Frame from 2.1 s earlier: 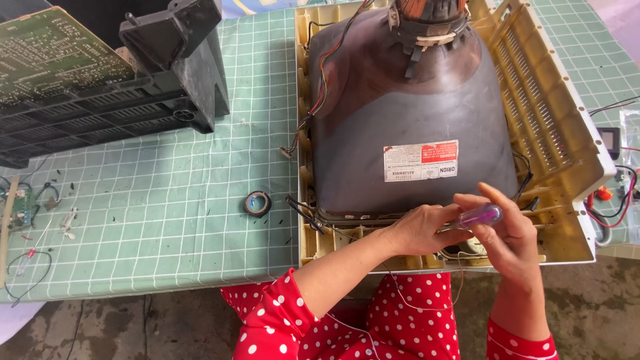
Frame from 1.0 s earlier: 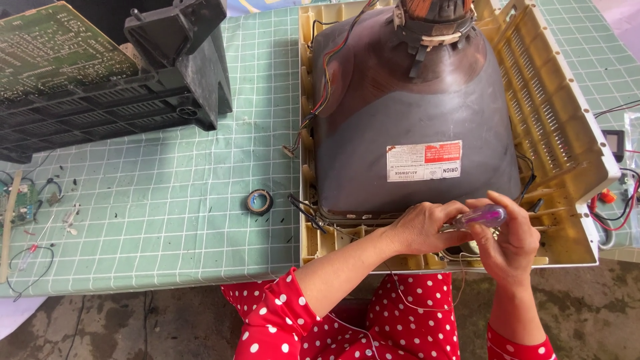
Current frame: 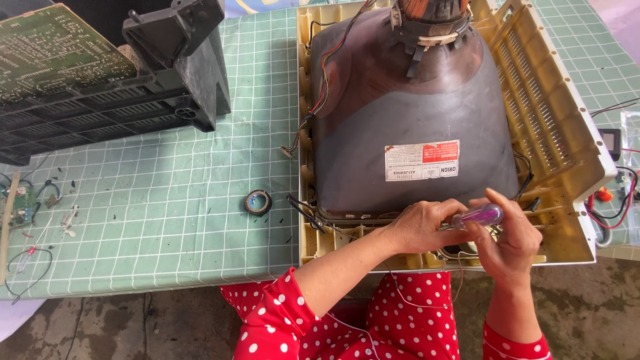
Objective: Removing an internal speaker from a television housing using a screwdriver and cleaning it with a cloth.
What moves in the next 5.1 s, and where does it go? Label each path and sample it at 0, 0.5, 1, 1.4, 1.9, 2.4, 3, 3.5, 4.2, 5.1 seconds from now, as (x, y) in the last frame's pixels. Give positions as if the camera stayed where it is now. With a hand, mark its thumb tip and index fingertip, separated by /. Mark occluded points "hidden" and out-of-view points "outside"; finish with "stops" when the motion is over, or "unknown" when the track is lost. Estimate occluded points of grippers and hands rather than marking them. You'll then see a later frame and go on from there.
right hand: (466, 223)/(488, 192) (465, 220)/(488, 188) (473, 219)/(504, 183) (468, 220)/(496, 183) (477, 217)/(496, 186) (475, 222)/(499, 194) (465, 219)/(497, 193) (464, 222)/(498, 193) (451, 225)/(478, 198) (459, 222)/(485, 200)

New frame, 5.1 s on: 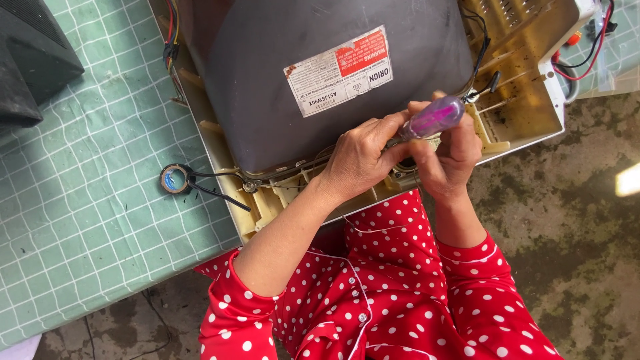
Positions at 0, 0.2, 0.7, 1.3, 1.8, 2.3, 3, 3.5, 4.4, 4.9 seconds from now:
purple-handled screwdriver: (421, 125) (422, 128) (427, 130) (420, 131) (429, 132) (526, 126) (588, 107) (589, 130) (601, 126) (614, 129)
left hand: (414, 147)/(411, 115) (417, 150)/(412, 119) (418, 151)/(417, 120) (417, 153)/(412, 125) (417, 155)/(412, 119) (416, 143)/(416, 128) (411, 147)/(412, 131) (408, 145)/(412, 131) (407, 149)/(409, 135) (408, 149)/(409, 136)
right hand: (411, 136)/(437, 97) (409, 140)/(434, 98) (407, 144)/(434, 98) (405, 145)/(445, 95) (408, 143)/(437, 99) (540, 124)/(564, 93) (573, 103)/(620, 91) (580, 121)/(607, 118) (634, 110)/(620, 115) outside/(633, 117)

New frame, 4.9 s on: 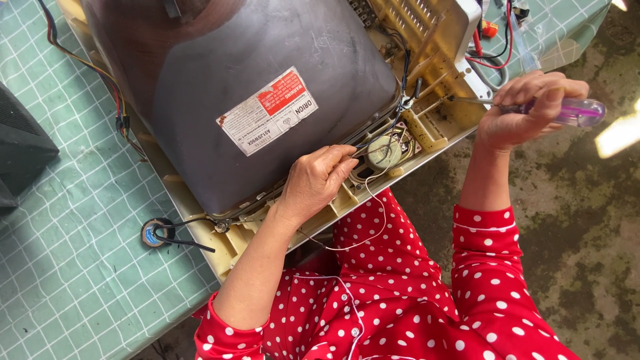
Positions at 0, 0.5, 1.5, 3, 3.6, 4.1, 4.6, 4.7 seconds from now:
purple-handled screwdriver: (532, 109) (539, 114) (525, 129) (596, 203) (605, 209) (604, 208) (595, 207) (597, 208)
left hand: (351, 162)/(350, 150) (351, 163)/(351, 150) (360, 169)/(355, 138) (368, 163)/(372, 151) (441, 119)/(445, 121) (358, 192)/(365, 181) (285, 284)/(279, 279) (288, 281)/(281, 276)
right hand: (555, 88)/(547, 95) (572, 100)/(555, 107) (591, 117)/(555, 120) outside/(626, 201) outside/(633, 206) outside/(632, 200) outside/(622, 215) outside/(624, 222)

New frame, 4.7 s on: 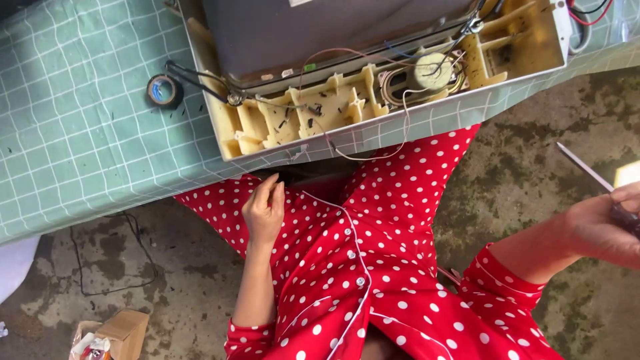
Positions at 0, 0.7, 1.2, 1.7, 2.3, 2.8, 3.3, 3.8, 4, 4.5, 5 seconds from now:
purple-handled screwdriver: (618, 200) (615, 205) (591, 194) (569, 131) (478, 65) (475, 47) (479, 32) (482, 31) (479, 29) (477, 9) outside
left hand: (279, 185)/(275, 177) (284, 189)/(282, 181) (295, 185)/(291, 176) (279, 119)/(259, 105) (286, 101)/(277, 92) (286, 97)/(279, 92) (284, 104)/(279, 99) (288, 101)/(281, 97) (288, 100)/(281, 95) stops
right hand: outside outside/(638, 219) outside/(636, 189) outside/(612, 118) (485, 62)/(467, 77) (478, 38)/(458, 68) (489, 34)/(459, 47) (489, 32)/(460, 47) (463, 37)/(447, 40) (456, 47)/outside (469, 4)/(462, 37)

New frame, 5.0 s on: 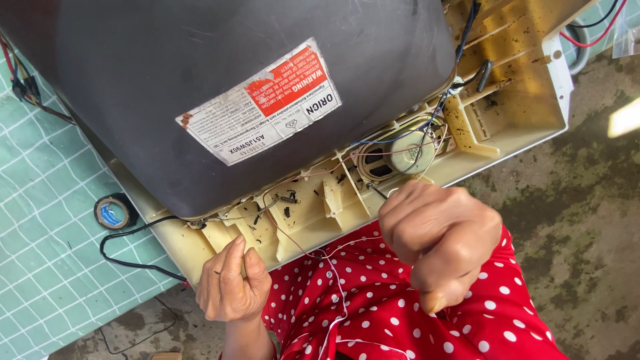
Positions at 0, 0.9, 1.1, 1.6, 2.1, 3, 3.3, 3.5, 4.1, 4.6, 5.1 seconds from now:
purple-handled screwdriver: (420, 235) (430, 255) (441, 239) (401, 278) (406, 241) (398, 302) (401, 233) (414, 243) (394, 222) (367, 212) (395, 207)
left hand: (245, 241)/(238, 238) (246, 243)/(239, 239) (247, 246)/(237, 240) (242, 249)/(233, 246) (242, 251)/(232, 249) (239, 263)/(235, 250) (244, 247)/(232, 245) (247, 246)/(238, 246) (244, 244)/(233, 245) (356, 299)/(352, 298) (390, 270)/(420, 265)
right hand: (423, 301)/(422, 287) (452, 351)/(432, 333) (456, 290)/(458, 298) outside/(412, 340) (426, 230)/(436, 235) outside/(393, 347) (397, 233)/(405, 198) (447, 221)/(450, 222) (377, 240)/(385, 221) (363, 196)/(368, 192) (370, 187)/(365, 163)

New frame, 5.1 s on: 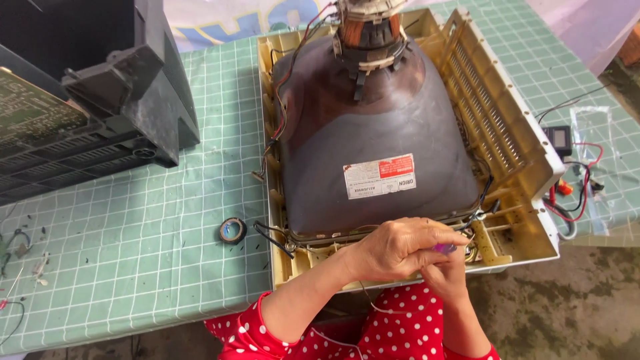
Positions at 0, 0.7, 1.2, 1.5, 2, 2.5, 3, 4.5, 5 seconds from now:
purple-handled screwdriver: (440, 248) (428, 244) (432, 239) (427, 237) (434, 242) (431, 241) stops
left hand: (441, 258)/(461, 243) (438, 263)/(452, 228) (438, 258)/(449, 228) (439, 260)/(438, 227) (439, 259)/(440, 232) (436, 261)/(439, 232) (435, 260)/(440, 233) (435, 267)/(436, 237) (435, 262)/(431, 229)
right hand: (417, 256)/(417, 234) (428, 264)/(415, 250) (421, 256)/(416, 248) (399, 252)/(410, 237) (406, 253)/(405, 239) (402, 254)/(409, 254) (405, 253)/(409, 254) (396, 253)/(407, 260) (394, 250)/(406, 257)

